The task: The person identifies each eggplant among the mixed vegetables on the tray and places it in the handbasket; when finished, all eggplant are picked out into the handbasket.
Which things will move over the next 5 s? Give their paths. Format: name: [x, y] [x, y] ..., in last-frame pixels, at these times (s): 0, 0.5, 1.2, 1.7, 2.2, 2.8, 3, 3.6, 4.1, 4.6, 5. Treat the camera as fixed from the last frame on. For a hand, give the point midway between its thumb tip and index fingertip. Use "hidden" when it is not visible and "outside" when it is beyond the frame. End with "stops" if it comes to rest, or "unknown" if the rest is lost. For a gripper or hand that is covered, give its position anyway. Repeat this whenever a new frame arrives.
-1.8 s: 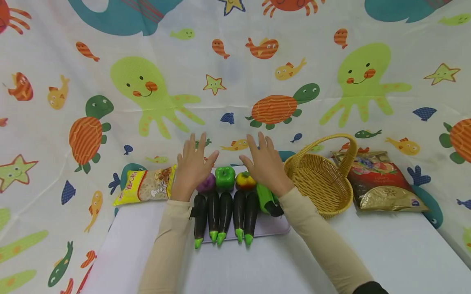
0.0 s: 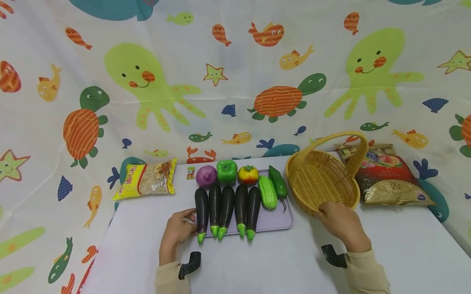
dark purple eggplant with green stem: [252, 210] [252, 210] [252, 210] [252, 210] [254, 212] [264, 217] [270, 218] [318, 197] [318, 183] [313, 179] [306, 182]

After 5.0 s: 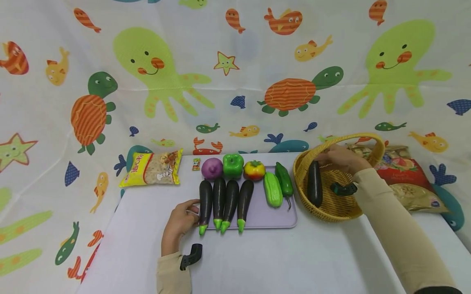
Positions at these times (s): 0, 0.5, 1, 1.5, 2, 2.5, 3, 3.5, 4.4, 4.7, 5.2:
dark purple eggplant with green stem: [315, 181] [313, 184] [311, 185] [307, 183] [307, 185] [308, 188] stops
right hand: [310, 161] [305, 162] [303, 163] [304, 161] [301, 164] [301, 165] [304, 164] [311, 165] [252, 216] [234, 224] [231, 230]

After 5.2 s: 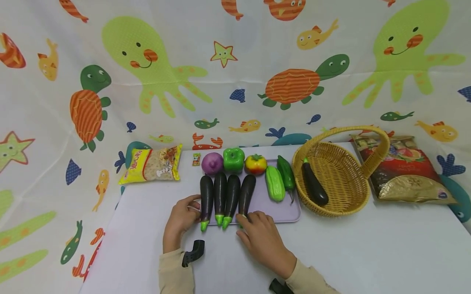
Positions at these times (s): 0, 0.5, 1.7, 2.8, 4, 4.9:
dark purple eggplant with green stem: [247, 196] [248, 197] [252, 200] [253, 201] [265, 205] [271, 216]
right hand: [232, 227] [239, 225] [261, 217] [262, 218] [281, 201] [294, 196]

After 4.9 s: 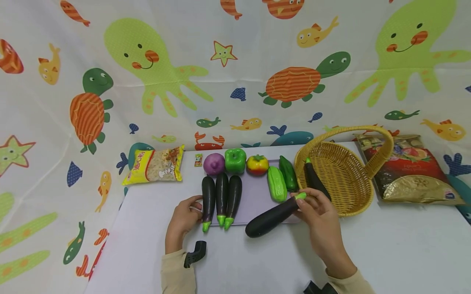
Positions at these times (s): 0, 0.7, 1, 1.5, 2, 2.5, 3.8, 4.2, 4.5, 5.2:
dark purple eggplant with green stem: [273, 217] [319, 212] [333, 195] [336, 183] [342, 181] [338, 186] [322, 187] stops
right hand: [295, 197] [334, 175] [348, 160] [341, 149] [334, 148] [326, 157] [312, 161] [309, 161] [309, 160] [312, 158]

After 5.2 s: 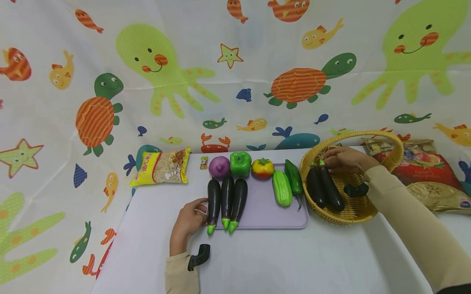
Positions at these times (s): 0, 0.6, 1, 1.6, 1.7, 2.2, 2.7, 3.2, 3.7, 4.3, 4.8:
dark purple eggplant with green stem: [239, 202] [239, 202] [239, 202] [239, 202] [239, 202] [239, 202] [240, 200] [243, 199] [248, 201] [254, 206] [259, 209]
right hand: [319, 161] [321, 161] [325, 164] [306, 218] [291, 223] [235, 224] [224, 231] [231, 228] [251, 225] [265, 220] [275, 216]

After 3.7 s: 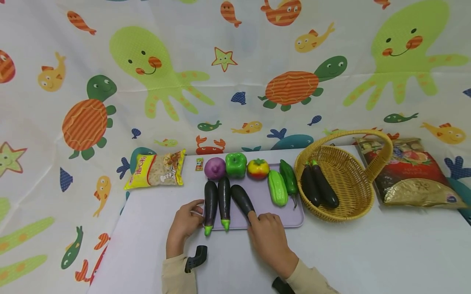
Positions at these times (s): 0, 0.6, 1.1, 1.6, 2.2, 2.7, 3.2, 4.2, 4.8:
dark purple eggplant with green stem: [244, 202] [250, 207] [255, 210] [257, 211] [262, 216] [270, 218] [279, 226] [338, 211] [346, 185]
right hand: [247, 226] [261, 220] [270, 217] [271, 217] [281, 215] [290, 213] [304, 216] [357, 181] [347, 152]

